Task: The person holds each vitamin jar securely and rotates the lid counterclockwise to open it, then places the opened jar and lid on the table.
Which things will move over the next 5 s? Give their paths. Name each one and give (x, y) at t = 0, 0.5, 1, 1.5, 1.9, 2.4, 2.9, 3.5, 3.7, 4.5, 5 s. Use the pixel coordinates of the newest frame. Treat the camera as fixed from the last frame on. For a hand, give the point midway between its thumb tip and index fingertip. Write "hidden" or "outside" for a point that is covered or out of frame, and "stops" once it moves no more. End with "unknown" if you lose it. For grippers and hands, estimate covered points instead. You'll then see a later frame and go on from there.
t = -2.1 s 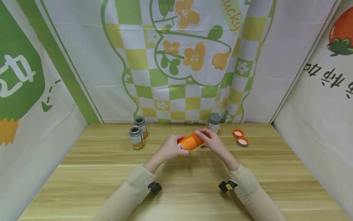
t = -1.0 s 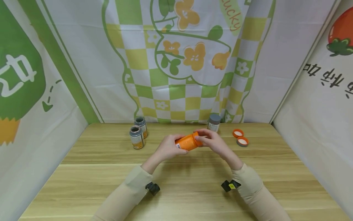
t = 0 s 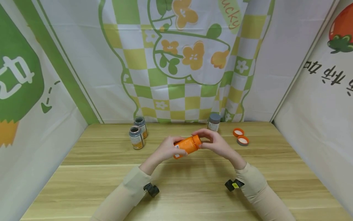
left hand: (183, 146) (184, 148) (184, 149) (183, 149) (183, 148) (182, 147) (183, 147) (182, 150) (182, 151) stops
right hand: (190, 139) (193, 140) (192, 139) (191, 134) (191, 137) (191, 139) (191, 139) (191, 141) (191, 142) (194, 146) (191, 141)

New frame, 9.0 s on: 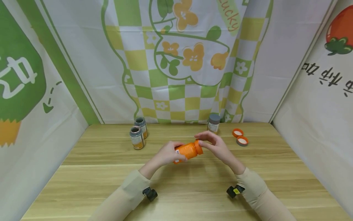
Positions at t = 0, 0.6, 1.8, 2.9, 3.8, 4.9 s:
orange vitamin jar: (186, 152) (185, 150) (185, 150) (183, 154) (181, 152) (175, 151)
orange jar lid: (199, 147) (198, 146) (197, 145) (198, 147) (202, 144) (206, 145)
left hand: (183, 153) (183, 151) (182, 151) (181, 153) (178, 151) (174, 150)
right hand: (193, 139) (191, 139) (190, 141) (191, 145) (195, 141) (201, 143)

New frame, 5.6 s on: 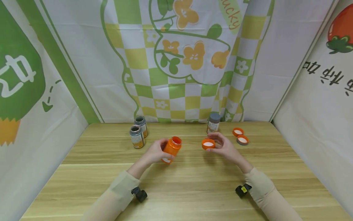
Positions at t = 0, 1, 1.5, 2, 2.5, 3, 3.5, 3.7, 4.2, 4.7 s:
orange vitamin jar: (172, 150) (163, 150) (159, 151) (153, 150) (149, 150) (144, 150) (141, 150) (139, 150) (136, 149) (135, 149)
orange jar lid: (208, 144) (212, 145) (217, 144) (221, 145) (228, 146) (234, 147) (239, 148) (240, 148) (243, 147) (244, 149)
left hand: (169, 149) (161, 150) (156, 149) (151, 148) (147, 149) (143, 149) (139, 147) (138, 147) (134, 147) (133, 148)
right hand: (202, 142) (203, 143) (207, 143) (212, 143) (219, 144) (224, 144) (229, 145) (230, 145) (233, 146) (235, 147)

